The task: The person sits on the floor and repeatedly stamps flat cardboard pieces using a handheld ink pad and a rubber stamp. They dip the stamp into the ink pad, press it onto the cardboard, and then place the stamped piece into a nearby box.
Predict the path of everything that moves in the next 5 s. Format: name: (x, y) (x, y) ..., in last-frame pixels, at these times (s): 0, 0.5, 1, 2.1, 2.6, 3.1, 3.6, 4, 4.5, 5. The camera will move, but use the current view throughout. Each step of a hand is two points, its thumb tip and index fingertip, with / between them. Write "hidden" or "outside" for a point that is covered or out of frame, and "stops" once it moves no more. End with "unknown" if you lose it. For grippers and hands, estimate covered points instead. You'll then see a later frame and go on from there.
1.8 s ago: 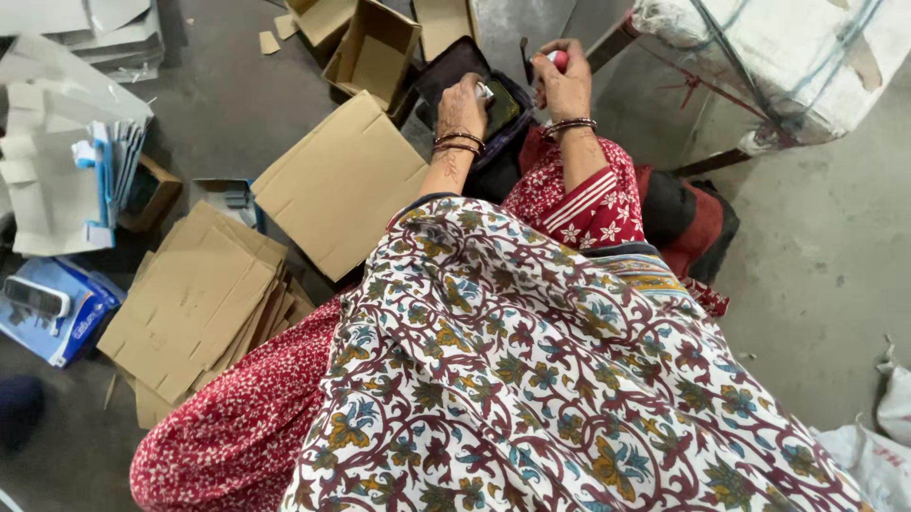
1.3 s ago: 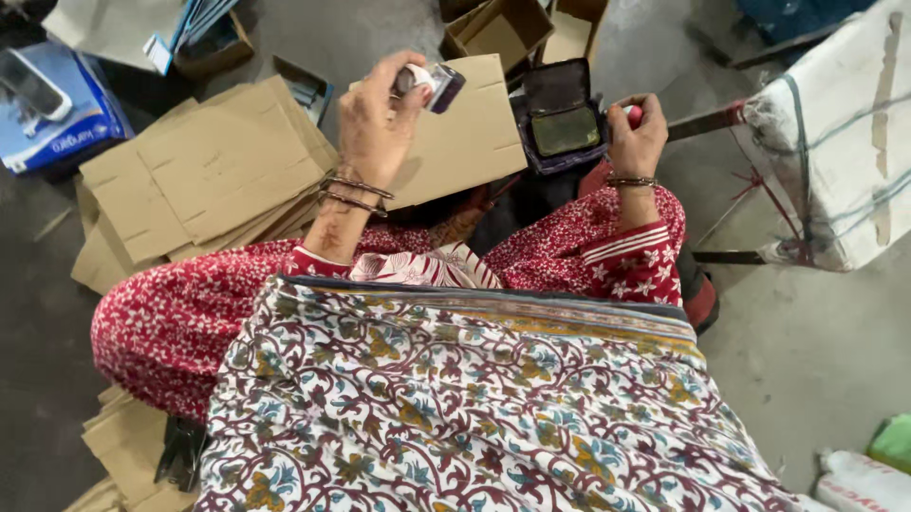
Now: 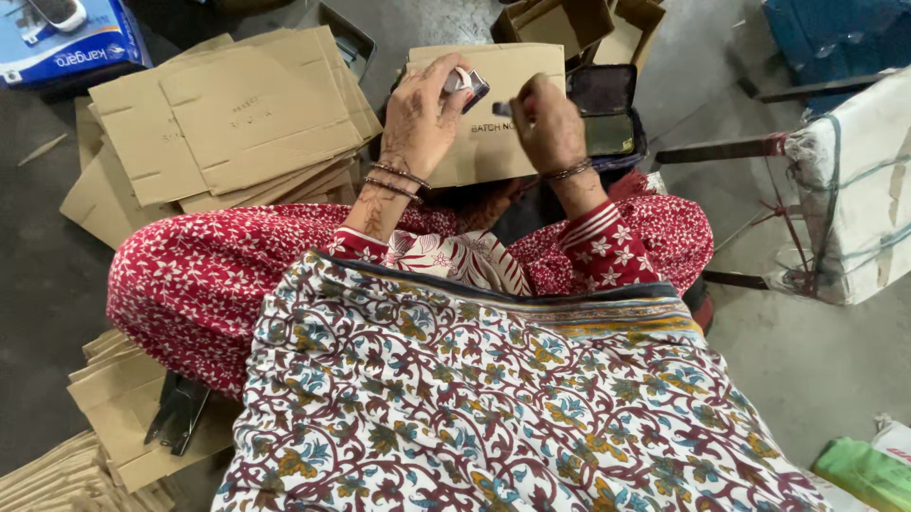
white-handled number stamp: (465, 85) (505, 104) (437, 43) (452, 152) (274, 139) (363, 113) (372, 115) (445, 88) (510, 110) (457, 81)
red-handled rubber stamp: (508, 110) (612, 127) (606, 115) (611, 82) (460, 24) (508, 125) (489, 133) (555, 94) (620, 134) (605, 113)
flat cardboard piece: (487, 114) (487, 114) (487, 114) (488, 106) (271, 117) (264, 137) stops
left hand: (471, 90)/(465, 57) (500, 106)/(514, 91) (431, 35)/(415, 6) (447, 134)/(434, 126) (262, 112)/(253, 116) (356, 95)/(337, 92) (372, 105)/(350, 90) (454, 92)/(440, 63) (503, 115)/(512, 89) (453, 73)/(441, 54)
right hand: (515, 102)/(530, 99) (604, 113)/(619, 118) (595, 99)/(603, 102) (609, 73)/(612, 70) (464, 25)/(466, 22) (507, 125)/(516, 113) (496, 129)/(503, 119) (546, 93)/(560, 87) (612, 125)/(624, 126) (594, 107)/(603, 104)

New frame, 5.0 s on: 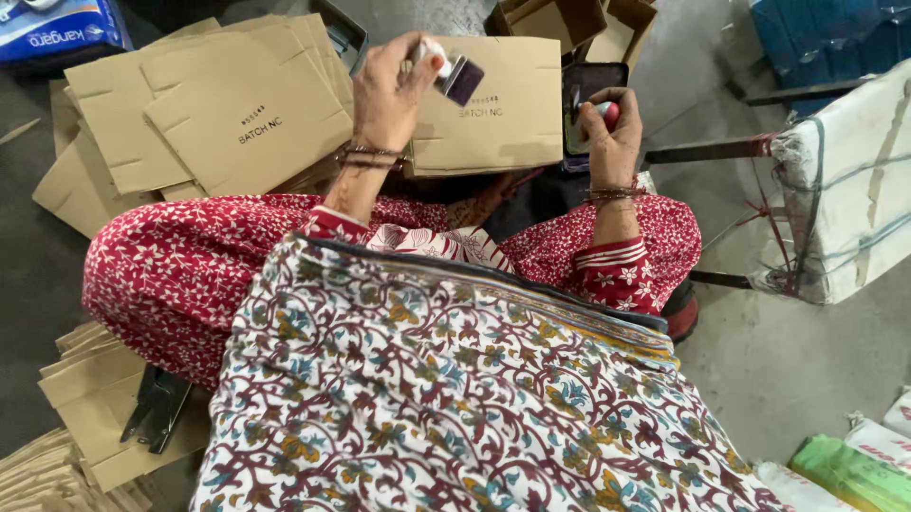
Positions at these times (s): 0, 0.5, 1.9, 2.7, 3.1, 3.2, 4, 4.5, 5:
white-handled number stamp: (450, 73) (453, 147) (355, 112) (407, 97) (501, 91) (500, 93) (434, 141) (451, 146) (337, 122)
red-handled rubber stamp: (596, 110) (576, 91) (506, 112) (503, 106) (594, 125) (598, 130) (573, 100) (586, 95) (494, 34)
flat cardboard piece: (487, 104) (486, 99) (261, 115) stops
flat cardboard piece: hidden hidden (480, 106) (480, 106) (480, 106) (480, 106) (480, 106) (488, 103) (375, 67)
left hand: (446, 63)/(434, 44) (452, 127)/(440, 114) (361, 96)/(332, 91) (426, 99)/(405, 74) (512, 94)/(507, 72) (508, 94)/(507, 69) (431, 112)/(419, 99) (452, 123)/(435, 111) (332, 95)/(310, 98)
right hand: (586, 103)/(595, 100) (568, 80)/(575, 75) (505, 110)/(514, 100) (503, 106)/(515, 95) (587, 121)/(601, 116) (590, 126)/(604, 122) (561, 88)/(571, 81) (578, 84)/(587, 81) (485, 32)/(492, 26)

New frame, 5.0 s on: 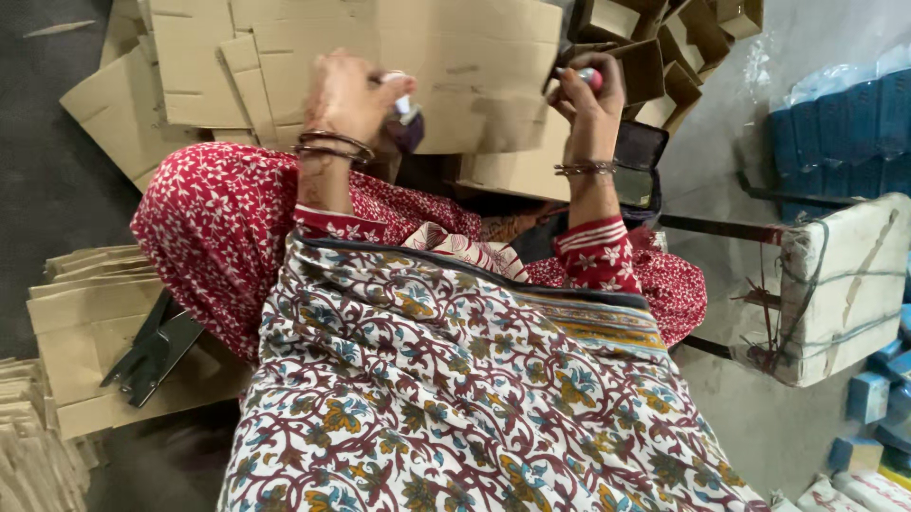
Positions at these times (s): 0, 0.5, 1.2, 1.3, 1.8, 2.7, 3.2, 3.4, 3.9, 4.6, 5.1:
white-handled number stamp: (403, 114) (431, 98) (489, 103) (508, 106) (560, 137) (496, 170) (502, 170) (499, 164) (480, 147) (341, 79) (472, 119)
red-handled rubber stamp: (575, 77) (561, 139) (526, 144) (561, 134) (642, 176) (613, 153) (639, 153) (638, 150) (609, 139) (540, 73) (548, 152)
flat cardboard piece: (463, 74) (288, 61) (288, 61) (288, 61) (288, 61) (288, 61) (288, 61) (288, 61) (288, 61) hidden hidden
flat cardboard piece: (524, 168) (524, 168) (524, 168) (524, 168) (524, 168) (524, 168) (545, 133) (529, 126) (531, 125) (323, 75) (314, 79)
left hand: (408, 87)/(383, 83) (443, 83)/(412, 69) (503, 110)/(488, 80) (521, 115)/(512, 84) (559, 129)/(576, 115) (503, 149)/(493, 136) (512, 150)/(503, 141) (508, 143)/(498, 128) (492, 118)/(476, 114) (331, 43)/(309, 39) (481, 105)/(459, 83)
right hand: (568, 73)/(575, 69) (556, 136)/(570, 129) (534, 146)/(542, 134) (561, 136)/(574, 126) (635, 171)/(648, 168) (606, 140)/(614, 136) (635, 142)/(641, 139) (635, 142)/(642, 139) (606, 135)/(611, 128) (538, 74)/(543, 68) (550, 154)/(559, 144)

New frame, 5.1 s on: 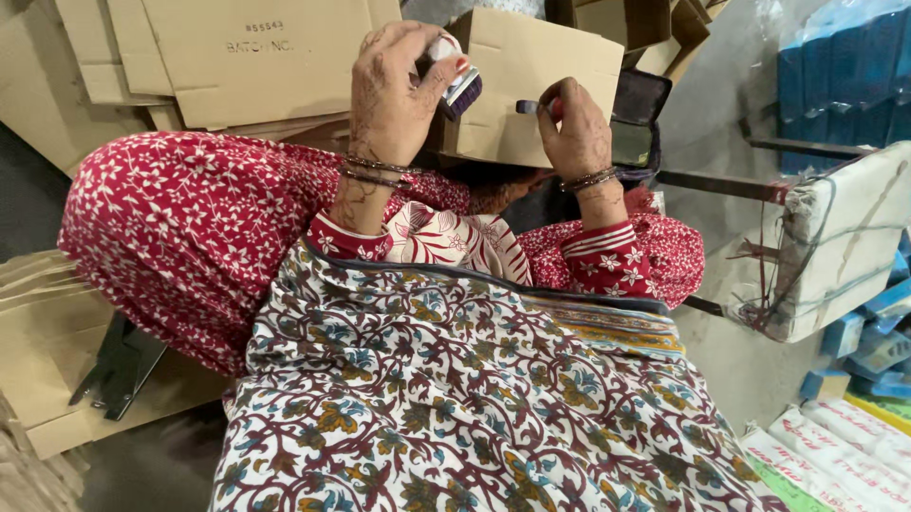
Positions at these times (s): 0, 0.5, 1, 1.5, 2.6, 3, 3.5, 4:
white-handled number stamp: (454, 77) (465, 76) (553, 80) (551, 68) (496, 130) (466, 97) (445, 77) (311, 12)
red-handled rubber stamp: (539, 107) (517, 109) (634, 111) (618, 114) (634, 110) (605, 75) (588, 68) (528, 20)
flat cardboard piece: (535, 90) (535, 90) (535, 90) (535, 90) (553, 89) (511, 75) (497, 64) (230, 1)
left hand: (463, 60)/(436, 32) (473, 77)/(458, 54) (559, 87)/(569, 53) (563, 73)/(576, 39) (500, 111)/(489, 92) (471, 68)/(456, 48) (453, 33)/(437, 26) outside
right hand: (542, 109)/(551, 98) (526, 111)/(533, 99) (628, 109)/(643, 105) (612, 112)/(625, 111) (625, 102)/(634, 98) (600, 68)/(610, 63) (580, 57)/(588, 52) (523, 17)/(533, 7)

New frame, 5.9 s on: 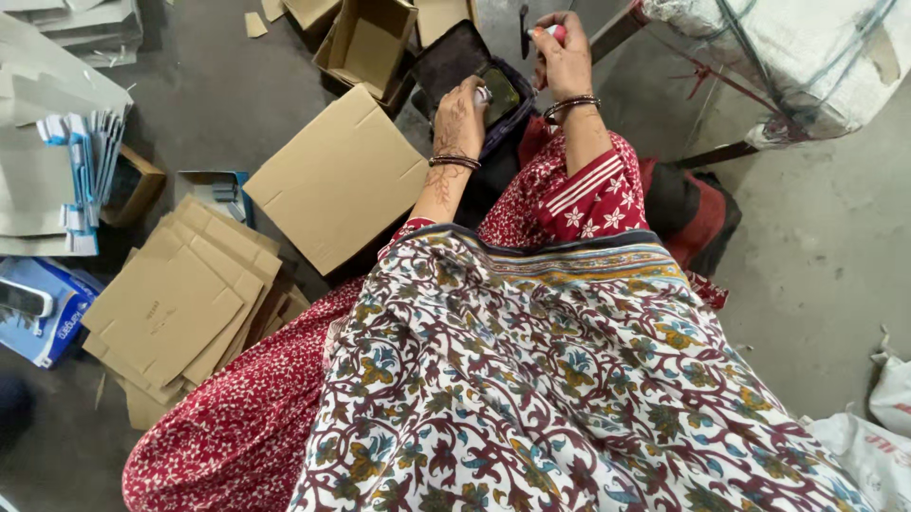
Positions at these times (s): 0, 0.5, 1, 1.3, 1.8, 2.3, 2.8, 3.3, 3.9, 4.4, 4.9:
white-handled number stamp: (483, 95) (485, 90) (356, 152) (273, 211) (261, 214) (278, 197) (346, 162) (290, 155) (350, 222) (355, 220) (276, 246)
red-handled rubber stamp: (544, 33) (548, 37) (536, 47) (429, 123) (367, 179) (363, 159) (454, 122) (455, 108) (407, 106) (423, 89) (332, 100)
flat cardboard piece: (339, 179) (339, 179) (339, 179) (339, 179) (339, 179) (339, 179) (339, 179) (339, 179) (339, 179) (337, 180) (244, 204)
left hand: (496, 74)/(493, 50) (497, 64)/(498, 35) (345, 150)/(328, 129) (265, 217)/(244, 208) (259, 222)/(233, 215) (281, 198)/(253, 186) (341, 155)/(327, 130) (283, 145)/(255, 127) (327, 209)/(323, 202) (338, 206)/(328, 199) (255, 234)/(250, 234)
right hand: outside outside (512, 27)/(517, 23) (422, 124)/(427, 111) (372, 172)/(367, 164) (364, 152)/(365, 140) (445, 122)/(453, 109) (444, 106)/(453, 100) (394, 97)/(395, 88) (419, 87)/(419, 75) (329, 97)/(329, 85)

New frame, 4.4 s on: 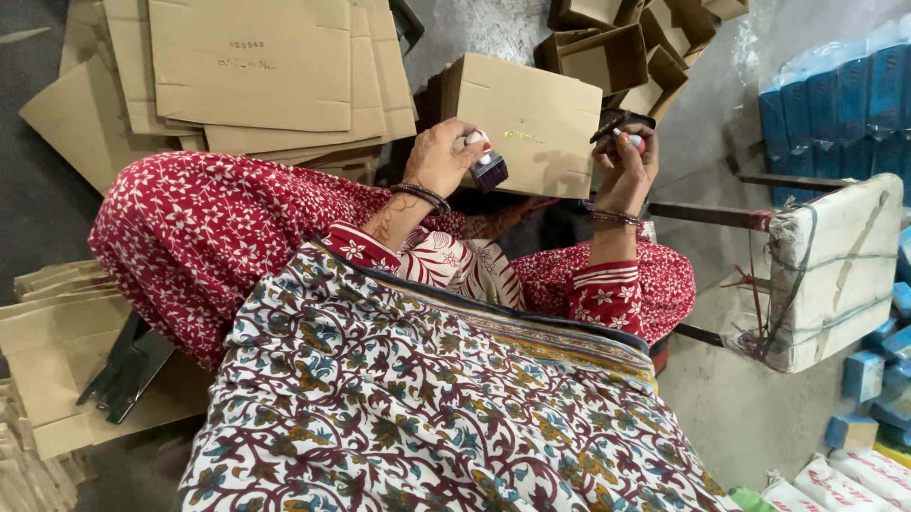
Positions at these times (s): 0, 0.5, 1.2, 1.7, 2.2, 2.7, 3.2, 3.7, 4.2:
white-handled number stamp: (484, 162) (413, 116) (418, 105) (435, 122) (499, 106) (540, 122) (470, 135) (472, 159) (439, 129)
red-handled rubber stamp: (623, 137) (592, 82) (547, 139) (514, 152) (583, 127) (617, 169) (600, 154) (601, 146) (601, 108)
flat cardboard piece: (524, 127) (463, 69) (270, 81) stops
flat cardboard piece: hidden (519, 137) (519, 137) (519, 137) (519, 137) (519, 137) (519, 137) (526, 128) (497, 86)
left hand: (490, 141)/(478, 127) (416, 91)/(399, 85) (427, 99)/(401, 78) (445, 120)/(424, 91) (510, 119)/(504, 89) (549, 121)/(566, 92) (469, 110)/(461, 86) (481, 138)/(467, 125) (441, 102)/(427, 93)
right hand: (625, 133)/(630, 127) (596, 79)/(601, 72) (546, 137)/(558, 131) (521, 149)/(529, 145) (576, 120)/(590, 120) (612, 162)/(622, 163) (595, 144)/(599, 142) (595, 133)/(600, 133) (603, 100)/(609, 97)

